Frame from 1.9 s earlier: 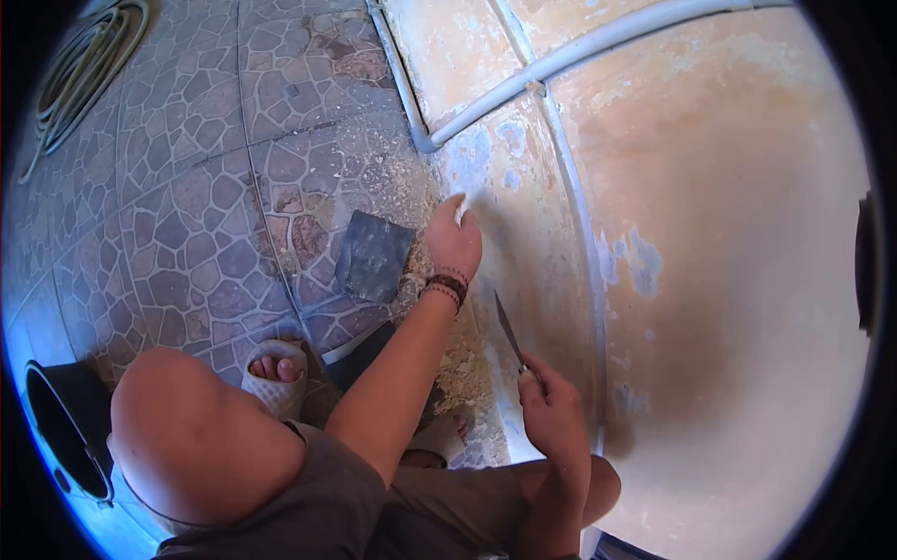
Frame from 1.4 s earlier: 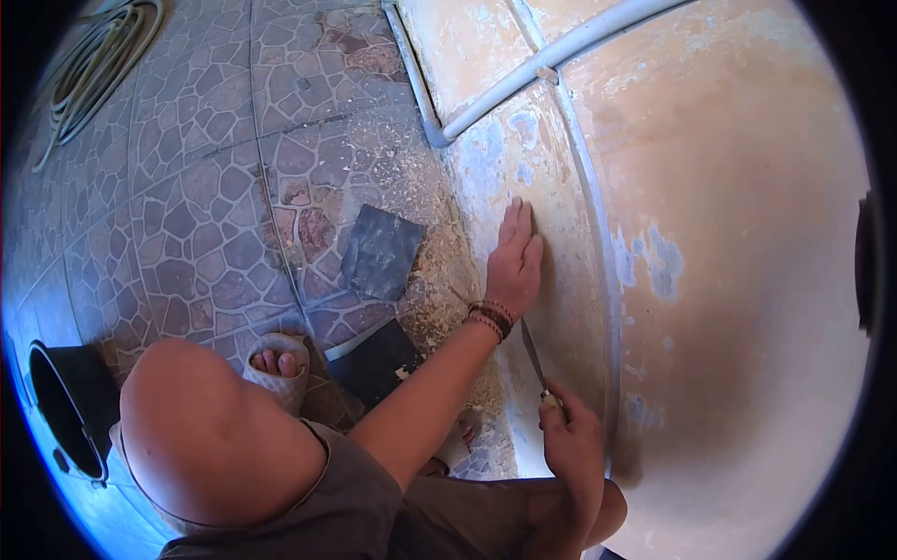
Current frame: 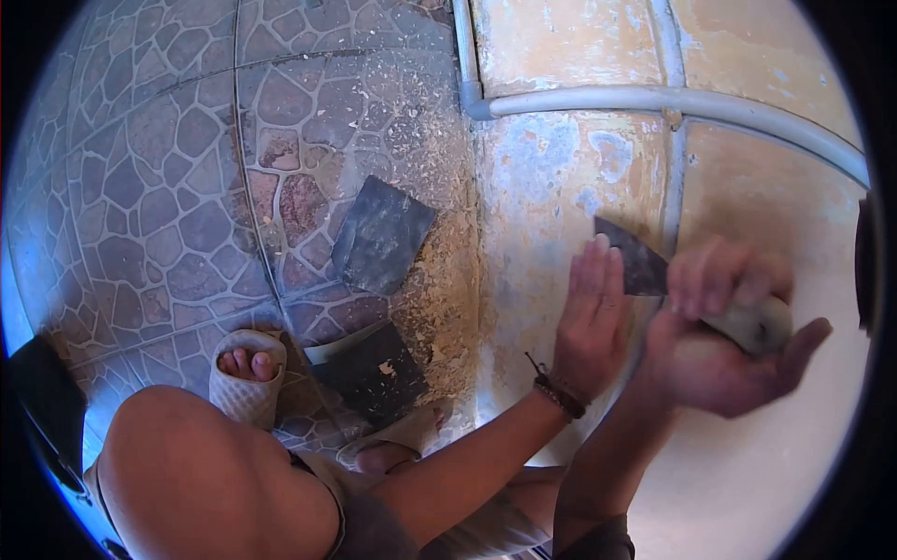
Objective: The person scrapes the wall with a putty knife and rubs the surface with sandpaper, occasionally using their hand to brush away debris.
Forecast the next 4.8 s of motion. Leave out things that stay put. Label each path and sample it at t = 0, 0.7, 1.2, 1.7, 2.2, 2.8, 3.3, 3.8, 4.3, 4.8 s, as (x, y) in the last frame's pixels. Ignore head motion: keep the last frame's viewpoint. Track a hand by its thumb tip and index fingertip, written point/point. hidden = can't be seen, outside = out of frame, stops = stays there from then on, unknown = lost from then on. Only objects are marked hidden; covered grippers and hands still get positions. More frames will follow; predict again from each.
putty knife with pale handle: (673, 284) (630, 217) (661, 228) (697, 240) (698, 223) (688, 220) (710, 222) (727, 250) (674, 204) (714, 220)
left hand: (622, 297)/(613, 250) (615, 248)/(602, 197) (637, 253)/(636, 205) (665, 254)/(667, 206) (664, 239)/(667, 188) (662, 253)/(660, 196) (675, 241)/(676, 180) (686, 257)/(690, 197) (650, 247)/(650, 185) (677, 243)/(681, 181)
right hand: (805, 315)/(750, 304) (748, 224)/(691, 209) (799, 265)/(744, 248) (820, 355)/(769, 304) (827, 333)/(763, 279) (816, 351)/(758, 285) (827, 343)/(782, 274) (813, 402)/(781, 316) (798, 324)/(741, 259) (823, 383)/(777, 294)

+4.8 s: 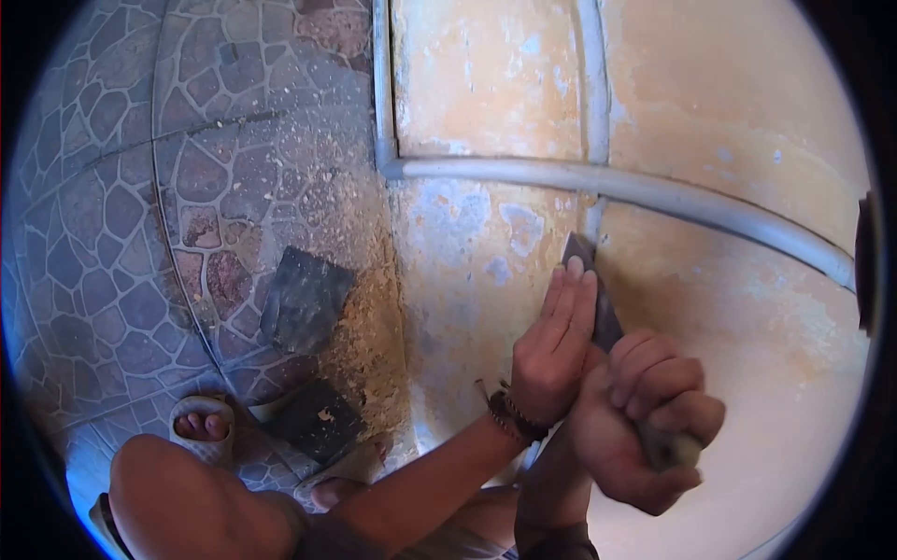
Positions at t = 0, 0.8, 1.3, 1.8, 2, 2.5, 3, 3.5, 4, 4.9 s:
putty knife with pale handle: (610, 330) (538, 385) (526, 389) (522, 393) (520, 381) (524, 393) (516, 398) (514, 386) (520, 377) (517, 363)
left hand: (580, 327)/(587, 274) (525, 379)/(554, 349) (540, 385)/(550, 335) (537, 383)/(546, 332) (538, 370)/(542, 317) (541, 379)/(547, 337) (528, 390)/(535, 341) (528, 379)/(536, 332) (541, 364)/(549, 315) (544, 341)/(547, 292)
right hand: (686, 497)/(654, 419) (546, 467)/(531, 442) (527, 425)/(521, 393) (524, 430)/(516, 400) (526, 417)/(516, 387) (521, 430)/(505, 405) (515, 434)/(504, 419) (513, 425)/(499, 402) (528, 418)/(508, 388) (523, 401)/(502, 373)

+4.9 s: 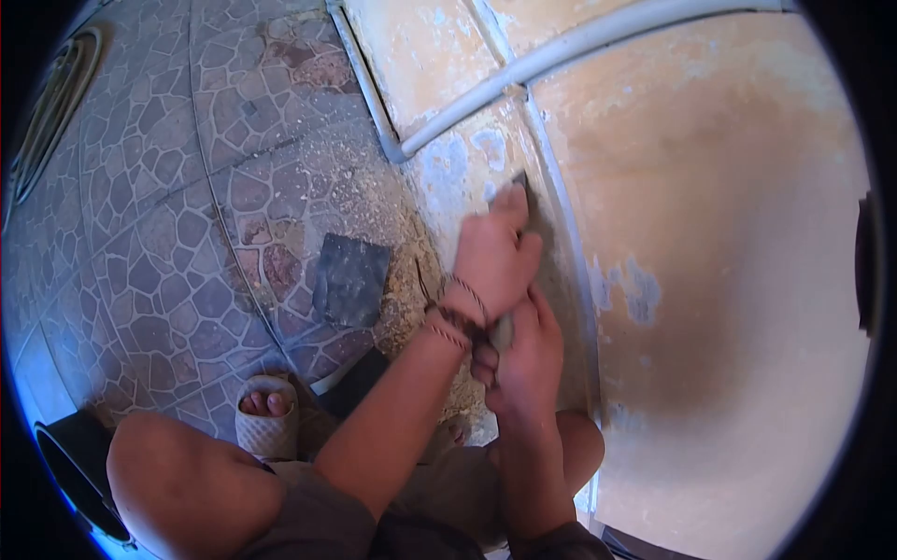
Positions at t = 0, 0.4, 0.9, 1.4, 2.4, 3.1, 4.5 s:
putty knife with pale handle: (510, 255) (505, 238) (506, 231) (496, 206) (492, 180) (482, 208) (440, 194)
left hand: (530, 227)/(517, 183) (524, 222)/(515, 179) (529, 212)/(514, 169) (522, 176)/(506, 136) (510, 159)/(501, 122) (504, 193)/(492, 156) (454, 164)/(445, 143)
right hand: (523, 289)/(504, 274) (517, 273)/(501, 259) (518, 262)/(499, 249) (512, 229)/(494, 220) (507, 201)/(490, 193) (492, 232)/(480, 221) (444, 200)/(437, 194)

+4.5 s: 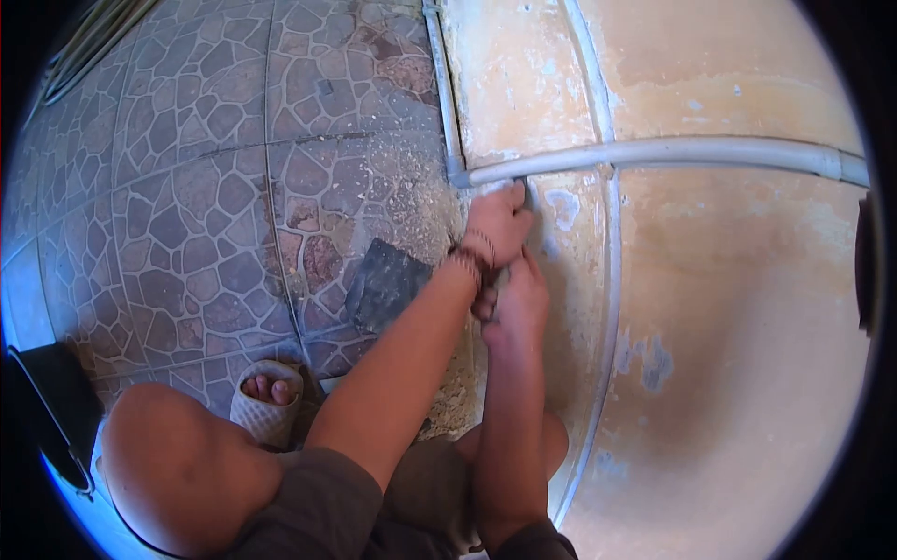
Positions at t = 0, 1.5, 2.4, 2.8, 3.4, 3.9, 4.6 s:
putty knife with pale handle: (509, 238) (482, 247) (494, 247) (476, 265) (465, 234) (481, 222) (495, 289)
left hand: (528, 214)/(520, 189) (494, 228)/(488, 219) (505, 228)/(499, 211) (488, 260)/(486, 246) (463, 237)/(476, 239) (493, 264)/(493, 252) (477, 391)/(473, 393)
right hand: (517, 248)/(506, 237) (488, 259)/(473, 255) (502, 262)/(493, 259) (477, 277)/(468, 267) (470, 237)/(463, 239) (487, 225)/(490, 236) (509, 305)/(516, 298)

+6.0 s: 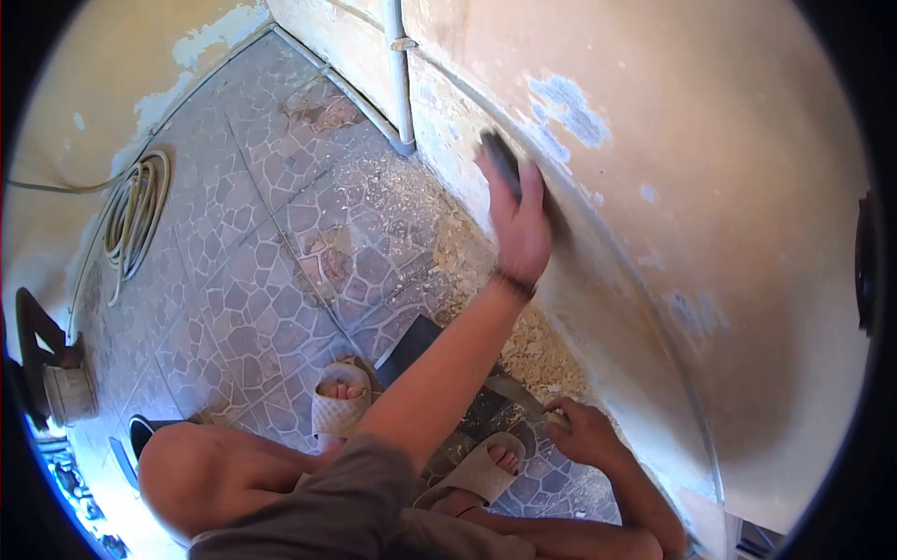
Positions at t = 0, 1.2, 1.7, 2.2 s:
putty knife with pale handle: (530, 402) (582, 311) (574, 299) (569, 283)
dusty grey sandpaper sheet: (502, 165) (520, 222) (521, 213) (515, 205)
left hand: (524, 168)/(481, 144) (537, 226)/(533, 210) (550, 222)/(526, 203) (543, 210)/(518, 191)
right hand: (550, 429)/(553, 410) (587, 356)/(589, 321) (571, 341)/(579, 306) (567, 318)/(569, 291)

